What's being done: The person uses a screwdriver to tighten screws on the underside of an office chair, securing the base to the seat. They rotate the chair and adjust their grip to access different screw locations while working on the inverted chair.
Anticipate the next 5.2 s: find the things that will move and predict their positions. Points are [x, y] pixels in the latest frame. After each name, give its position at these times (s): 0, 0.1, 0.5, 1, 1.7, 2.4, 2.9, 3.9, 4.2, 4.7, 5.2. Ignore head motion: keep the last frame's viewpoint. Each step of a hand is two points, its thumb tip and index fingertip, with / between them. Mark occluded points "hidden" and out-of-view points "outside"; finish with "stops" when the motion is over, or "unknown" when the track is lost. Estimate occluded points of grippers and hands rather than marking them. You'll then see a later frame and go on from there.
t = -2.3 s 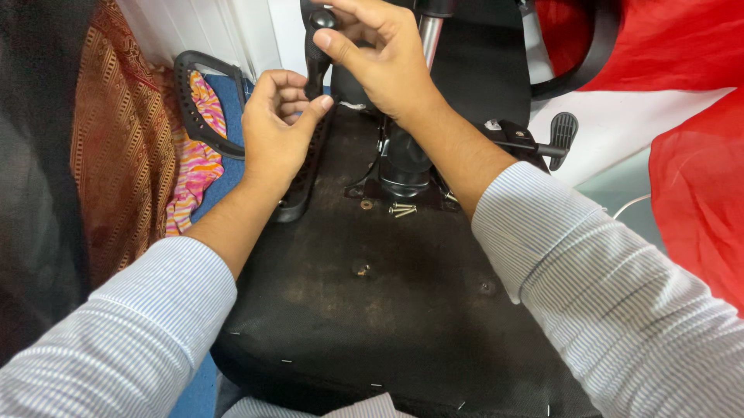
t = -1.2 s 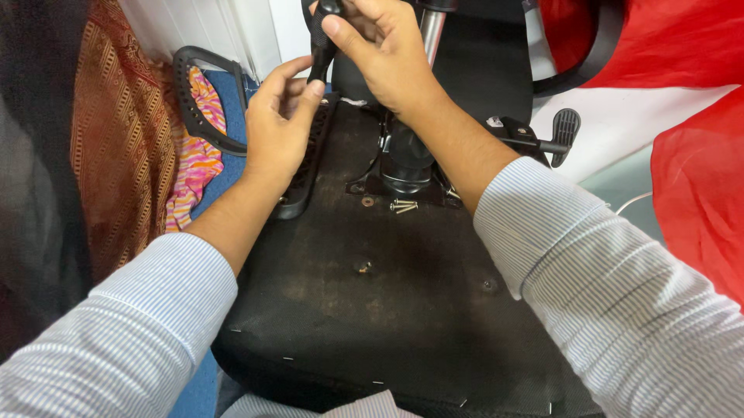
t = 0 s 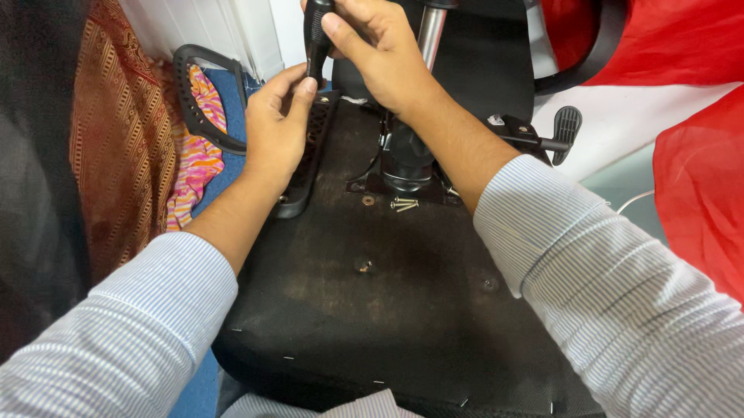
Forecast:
black-handled screwdriver: [316, 56] [316, 58] [314, 57] [318, 59] [350, 63] [348, 69] [359, 70] stops
silver screw: hidden hidden hidden hidden [294, 132] hidden hidden [439, 248] [447, 251] [442, 241] [436, 230]
left hand: [313, 80]/[313, 65] [318, 88]/[312, 72] [309, 81]/[315, 64] [317, 90]/[313, 68] [303, 135]/[306, 124] [330, 127]/[326, 128] [374, 186]/[368, 177] [445, 256]/[446, 245] [450, 263]/[447, 251] [447, 257]/[448, 231] [443, 246]/[439, 209]
right hand: [327, 23]/[308, 9] [324, 33]/[314, 13] [324, 25]/outside [324, 29]/outside outside [338, 13]/outside [355, 2]/outside stops

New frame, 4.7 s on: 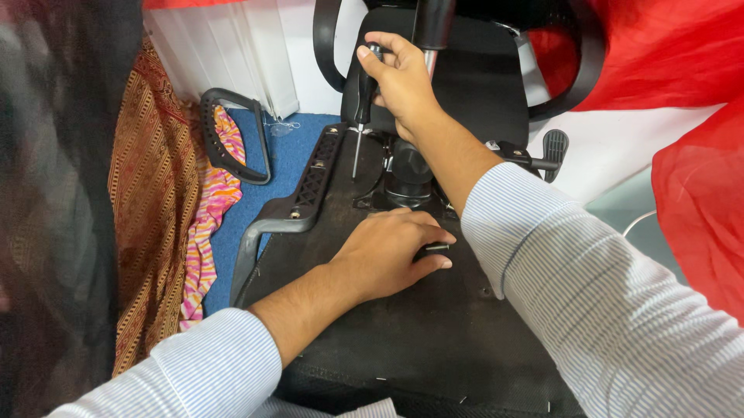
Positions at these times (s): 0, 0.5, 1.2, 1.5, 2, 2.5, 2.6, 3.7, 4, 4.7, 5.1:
black-handled screwdriver: [364, 107] [362, 107] [365, 99] [364, 98] [359, 94] [367, 98] [376, 100] [598, 143] [598, 144] [586, 148] [579, 144]
left hand: [447, 266]/[448, 243] [443, 257]/[438, 224] [371, 197]/[380, 189] [420, 197]/[381, 151] [433, 182]/[385, 135] [431, 184]/[399, 154] [432, 187]/[401, 154] [447, 203]/[404, 153] [447, 208]/[402, 157] [460, 199]/[410, 170] [459, 183]/[427, 162]
right hand: [360, 52]/[363, 39] [357, 52]/[361, 39] [374, 37]/[367, 30] [374, 35]/[368, 28] [368, 38]/[368, 27] [383, 43]/[383, 27] [400, 45]/[399, 26] [653, 103]/[675, 84] [641, 103]/[662, 86] [619, 109]/[631, 93] [596, 114]/[614, 83]

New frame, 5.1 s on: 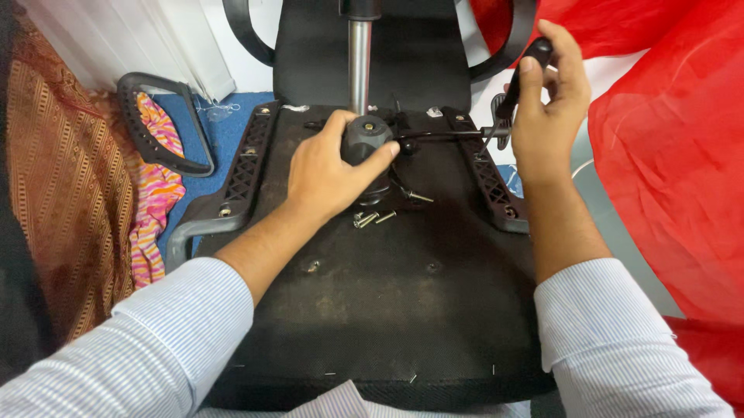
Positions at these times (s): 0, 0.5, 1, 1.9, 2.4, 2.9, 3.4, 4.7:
left hand: [393, 152]/[361, 133] [425, 107]/[401, 137] [443, 106]/[381, 145] [425, 111]/[383, 142] [421, 109]/[383, 142] [419, 110]/[380, 141] stops
right hand: [524, 64]/[539, 28] [525, 59]/[541, 24] [517, 70]/[553, 18] [508, 66]/[527, 30] [534, 69]/[555, 32] [534, 66]/[550, 37] [524, 71]/[539, 38] [520, 67]/[543, 36]

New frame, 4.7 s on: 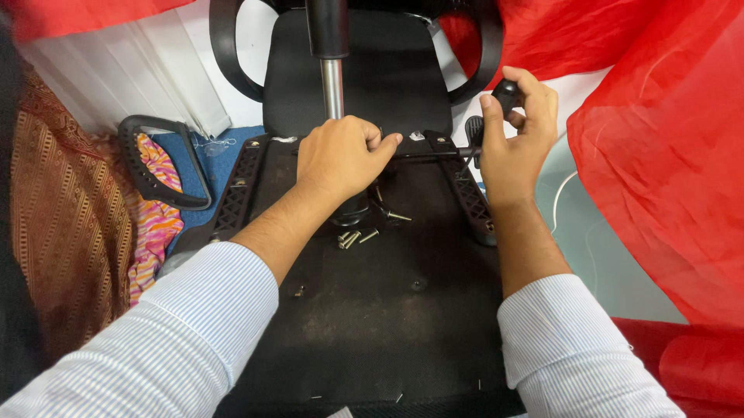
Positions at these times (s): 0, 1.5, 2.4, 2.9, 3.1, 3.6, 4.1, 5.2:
right hand: [487, 94]/[504, 66] [494, 90]/[501, 55] [490, 94]/[495, 62] [498, 98]/[506, 67] [488, 101]/[499, 77] [486, 99]/[508, 74] [489, 99]/[508, 77] [514, 94]/[518, 62]

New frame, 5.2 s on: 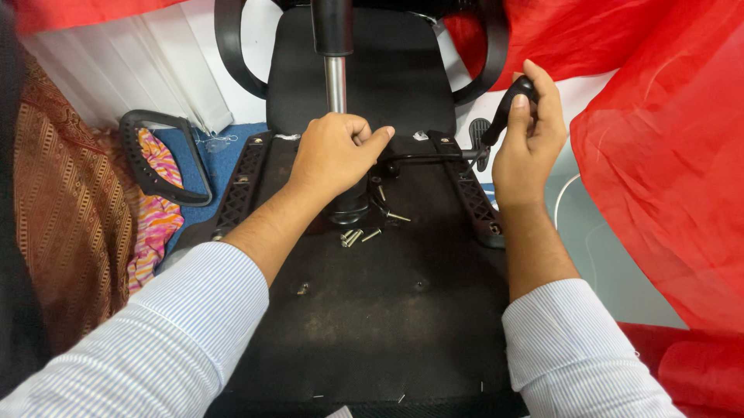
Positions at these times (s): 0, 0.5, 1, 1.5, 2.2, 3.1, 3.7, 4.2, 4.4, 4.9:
left hand: [390, 132]/[362, 162] [372, 118]/[361, 150] [367, 117]/[359, 146] [383, 119]/[366, 149] [380, 121]/[366, 150] stops
right hand: [518, 95]/[524, 63] [520, 94]/[525, 64] [507, 97]/[519, 72] [494, 102]/[509, 76] [522, 99]/[534, 69] [514, 94]/[524, 62] [488, 97]/[511, 71] [496, 99]/[512, 73] [514, 95]/[524, 68] [517, 91]/[530, 59]

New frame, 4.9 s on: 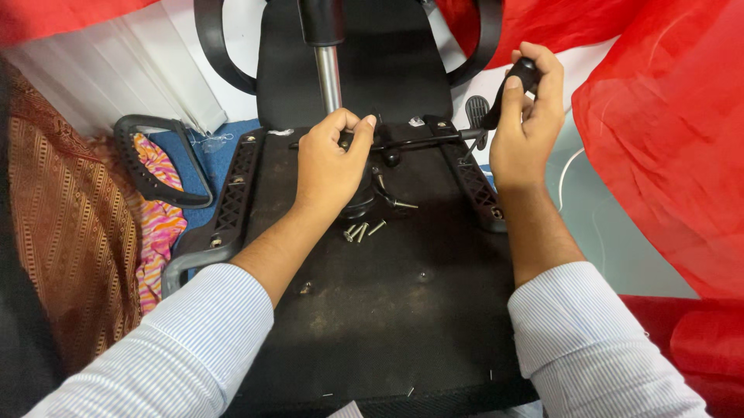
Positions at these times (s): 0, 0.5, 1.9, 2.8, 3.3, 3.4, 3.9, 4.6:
right hand: [510, 73]/[522, 38] [490, 85]/[501, 54] [498, 77]/[515, 52] [511, 76]/[515, 45] [518, 73]/[523, 41] [509, 77]/[516, 50] [493, 83]/[507, 60] [513, 81]/[512, 52]

